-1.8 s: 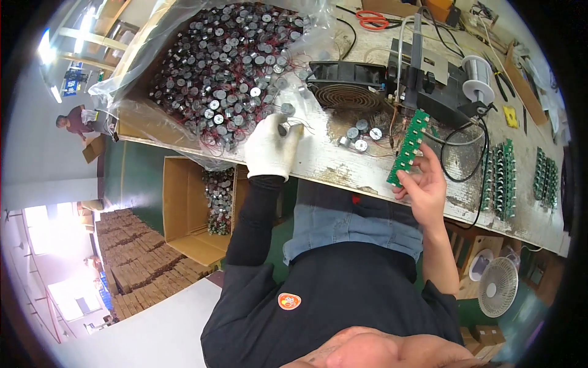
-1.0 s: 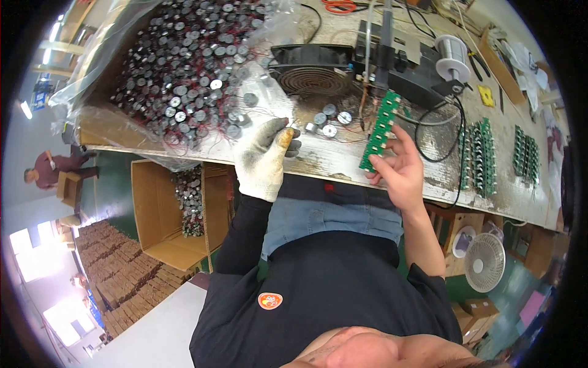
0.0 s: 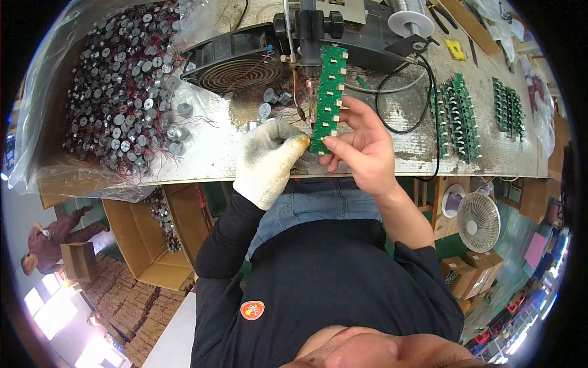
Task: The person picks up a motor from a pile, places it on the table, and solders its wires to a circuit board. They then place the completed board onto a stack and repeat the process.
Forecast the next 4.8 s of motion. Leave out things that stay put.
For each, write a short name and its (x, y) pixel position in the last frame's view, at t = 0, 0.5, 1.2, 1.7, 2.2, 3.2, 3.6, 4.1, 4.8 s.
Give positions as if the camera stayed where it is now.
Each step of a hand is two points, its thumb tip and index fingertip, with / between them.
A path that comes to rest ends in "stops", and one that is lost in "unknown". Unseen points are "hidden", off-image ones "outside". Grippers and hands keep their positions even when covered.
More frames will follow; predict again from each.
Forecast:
green circuit board strip: (328, 100) (330, 97) (330, 99) (330, 103) (329, 103) (332, 104) (341, 100) (341, 100) (333, 102)
small round motor with wires: hidden hidden hidden hidden hidden hidden (180, 135) (192, 141) hidden
left hand: (301, 138)/(302, 141) (300, 137)/(301, 138) (301, 137)/(301, 142) (300, 140)/(301, 143) (297, 135)/(298, 138) (294, 141)/(290, 139) (164, 129)/(150, 127) (183, 132)/(180, 123) (284, 145)/(287, 145)

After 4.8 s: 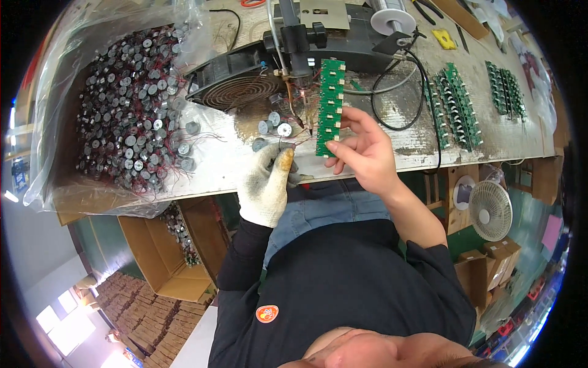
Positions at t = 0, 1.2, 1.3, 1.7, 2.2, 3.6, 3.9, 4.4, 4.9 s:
green circuit board strip: (330, 108) (328, 94) (328, 93) (329, 95) (332, 95) (331, 96) (332, 106) (334, 120) (402, 173)
left hand: (288, 154)/(291, 153) (294, 146)/(298, 147) (296, 146)/(299, 145) (298, 147)/(300, 147) (282, 162)/(275, 148) (299, 145)/(300, 145) (300, 145)/(302, 145) (314, 182)/(299, 162) (391, 169)/(398, 142)
right hand: (333, 146)/(336, 111) (331, 132)/(333, 95) stops

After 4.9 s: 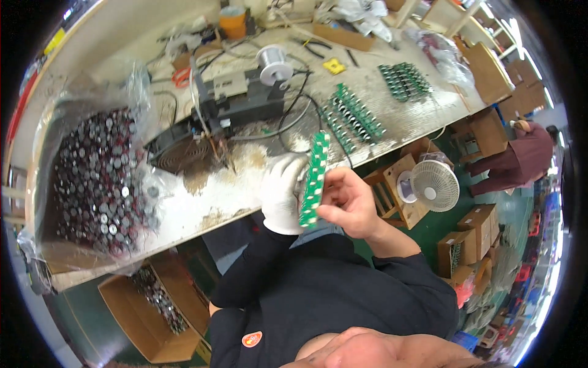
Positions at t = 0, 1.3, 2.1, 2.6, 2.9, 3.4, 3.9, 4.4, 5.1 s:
green circuit board strip: (314, 179) (265, 121) (300, 121) (306, 119) (303, 120) (313, 120) (277, 191) (123, 304) hidden
left hand: (308, 182)/(303, 158) (276, 114)/(286, 112) (302, 131)/(296, 120) (302, 130)/(296, 121) (298, 132)/(293, 123) (321, 146)/(295, 116) (287, 208)/(292, 208) (128, 302)/(131, 302) (151, 211)/(144, 197)
right hand: (320, 211)/(323, 184) (292, 98)/(288, 106) (311, 109)/(304, 111) (314, 115)/(313, 108) (317, 110)/(307, 107) (327, 110)/(316, 113) (365, 140)/(348, 119) (321, 134)/(317, 126) (307, 155)/(309, 154)

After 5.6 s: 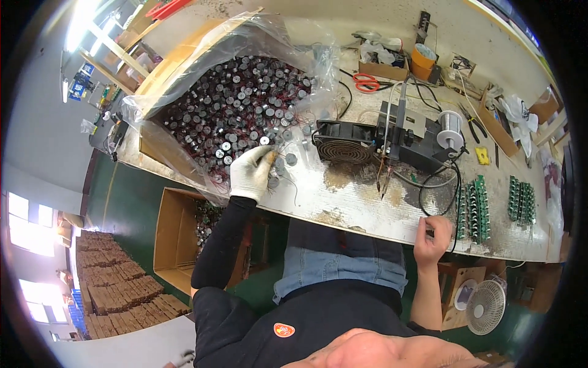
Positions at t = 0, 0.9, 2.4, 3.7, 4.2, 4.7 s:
green circuit board strip: (482, 208) (480, 200) (408, 217) (378, 227) stops
left hand: (272, 155)/(270, 146) (316, 186)/(313, 178) (347, 205)/(345, 202) (366, 204)/(364, 207) stops
right hand: (424, 220)/(428, 222) (480, 210)/(485, 204) (406, 214)/(411, 200) (381, 222)/(387, 204) stops

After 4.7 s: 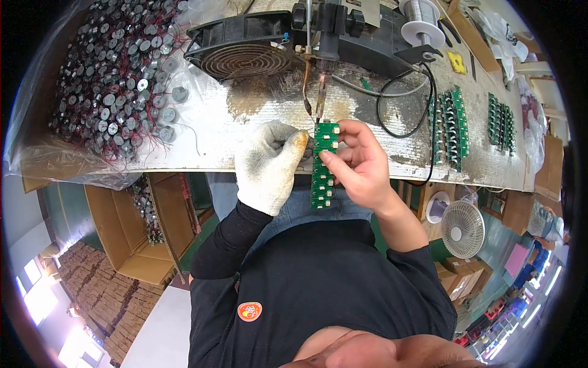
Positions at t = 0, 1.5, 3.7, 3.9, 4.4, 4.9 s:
green circuit board strip: (323, 165) (344, 139) (323, 148) (322, 150) stops
small round motor with wires: (179, 94) hidden (259, 125) stops
left hand: (301, 137)/(300, 138) (193, 92)/(177, 91) (303, 138)/(303, 140) (303, 140)/(303, 141) (303, 134)/(305, 135) (306, 135)/(307, 136)
right hand: (328, 157)/(332, 130) (344, 137)/(352, 101) (327, 162)/(339, 111) (326, 163)/(339, 112) stops

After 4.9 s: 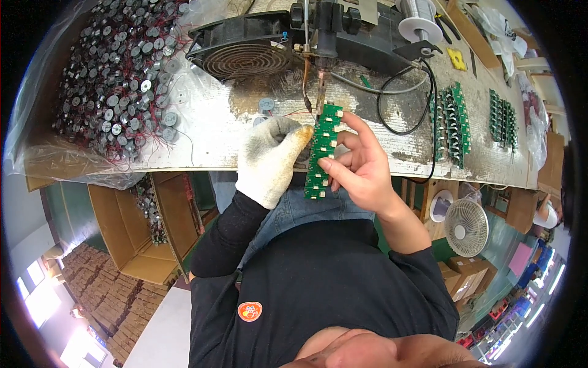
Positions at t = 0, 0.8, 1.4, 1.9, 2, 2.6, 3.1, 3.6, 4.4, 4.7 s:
green circuit board strip: (323, 152) (333, 138) (334, 135) (335, 134) (335, 133) (334, 135) (334, 136) (334, 136) (333, 137) (329, 137)
small round motor with wires: hidden (170, 136) hidden hidden hidden hidden (204, 122) (203, 109) (237, 121) (246, 125)
left hand: (305, 133)/(307, 134) (166, 140)/(155, 129) (184, 113)/(169, 113) (194, 111)/(176, 121) (195, 106)/(178, 116) (200, 125)/(193, 126) (186, 123)/(179, 106) (178, 109)/(181, 102) (278, 141)/(277, 128) (293, 146)/(291, 137)
right hand: (327, 164)/(339, 113) (334, 152)/(351, 101) (334, 147)/(350, 97) (334, 146)/(351, 97) (334, 147)/(351, 98) (334, 148)/(350, 99) (334, 149)/(350, 100) (334, 150)/(349, 101) (331, 152)/(348, 102) (329, 159)/(347, 102)

